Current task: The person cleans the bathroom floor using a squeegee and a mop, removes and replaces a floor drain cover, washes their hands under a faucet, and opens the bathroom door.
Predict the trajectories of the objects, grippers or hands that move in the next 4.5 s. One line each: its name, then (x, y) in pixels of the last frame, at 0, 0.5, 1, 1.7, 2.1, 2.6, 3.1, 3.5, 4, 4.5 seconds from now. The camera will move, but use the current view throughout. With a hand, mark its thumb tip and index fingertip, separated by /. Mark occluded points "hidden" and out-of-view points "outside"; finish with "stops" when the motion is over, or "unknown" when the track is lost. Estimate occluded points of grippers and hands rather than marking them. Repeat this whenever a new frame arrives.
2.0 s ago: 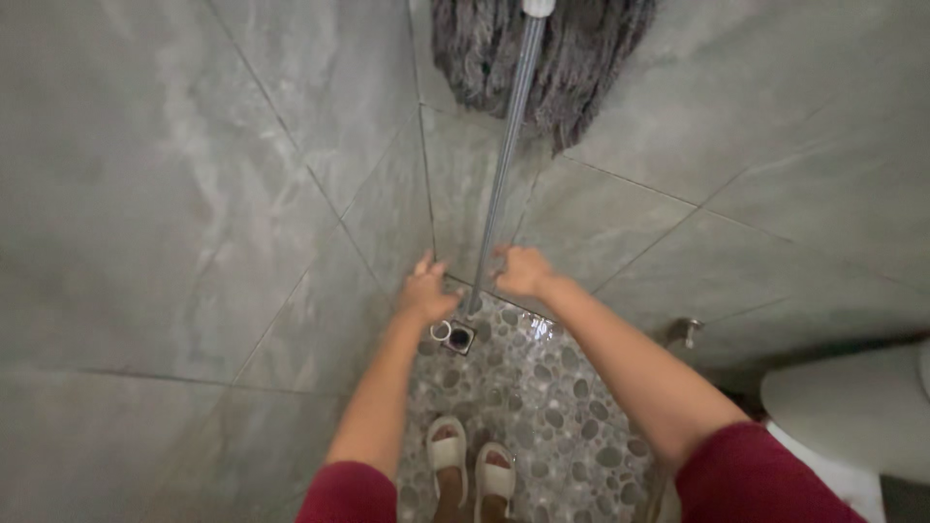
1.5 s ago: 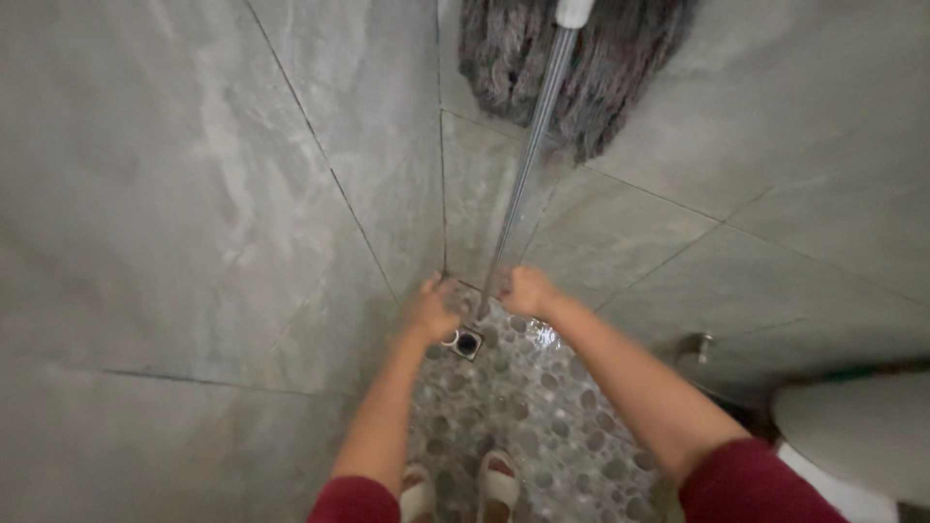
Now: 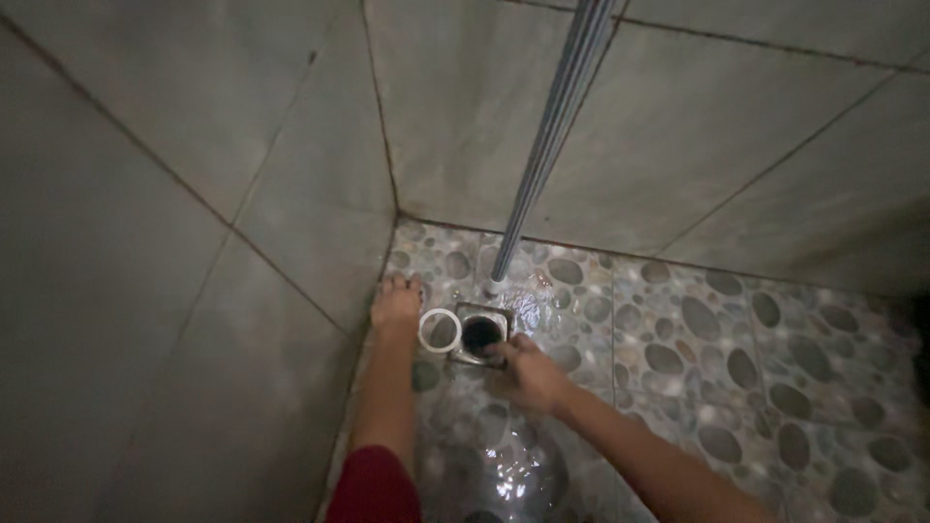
round slotted drain cover: (403, 289) (436, 309) (474, 331) (485, 388) hidden hidden hidden hidden hidden hidden
white plastic drain ring: (440, 330) (465, 338) (475, 331) hidden hidden hidden hidden hidden hidden hidden
left hand: (410, 299)/(413, 277) (431, 324)/(435, 293) (458, 337)/(457, 289) (484, 386)/(461, 380) outside outside unknown
right hand: (493, 384)/(491, 348) (511, 381)/(499, 350) (521, 377)/(513, 345) (538, 416)/(530, 382) outside outside unknown

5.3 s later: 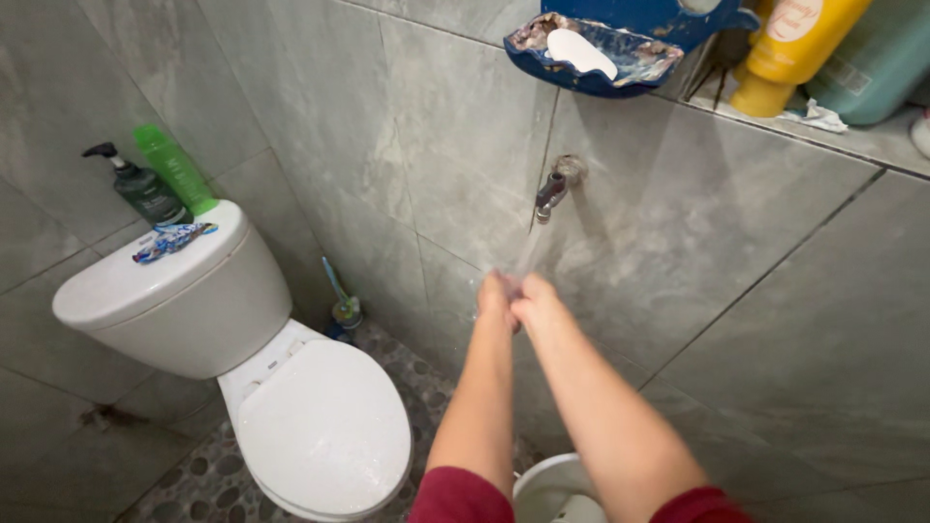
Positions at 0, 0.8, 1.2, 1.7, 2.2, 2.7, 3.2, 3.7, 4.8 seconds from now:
left hand: (496, 273)/(509, 277) (511, 281)/(523, 295) (416, 342)/(401, 354) outside outside unknown
right hand: (513, 272)/(507, 272) (517, 196)/(551, 184) (565, 199)/(549, 188) outside outside unknown

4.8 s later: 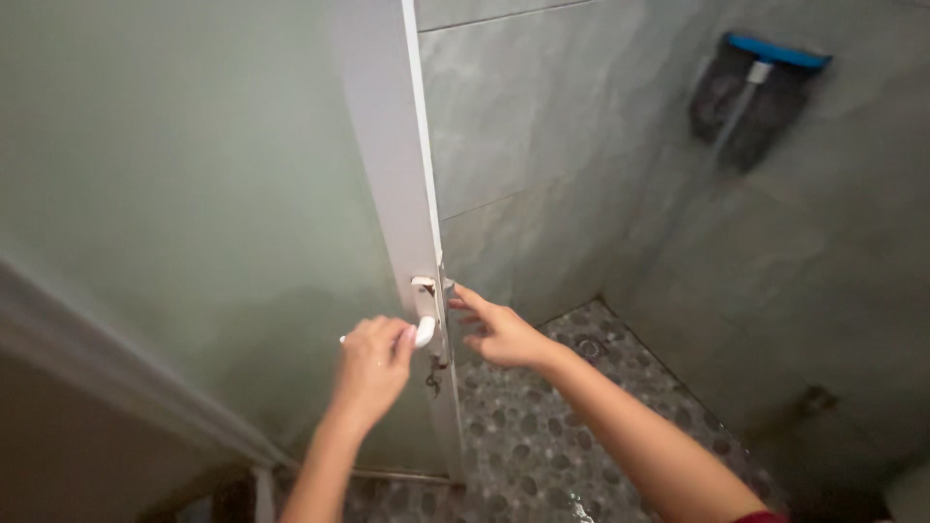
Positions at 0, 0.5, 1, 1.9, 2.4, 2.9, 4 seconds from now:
frosted door with white frame: (247, 232) (323, 195) (340, 199) (380, 263) (386, 249) (366, 218) (366, 218)
left hand: (413, 332)/(408, 333) (491, 300)/(485, 306) (482, 307)/(477, 306) (458, 345)/(466, 321) (459, 342)/(476, 312) (422, 458)/(442, 403) outside/(393, 498)
right hand: (471, 341)/(454, 282) (498, 312)/(511, 261) (473, 349)/(500, 295) outside outside outside outside

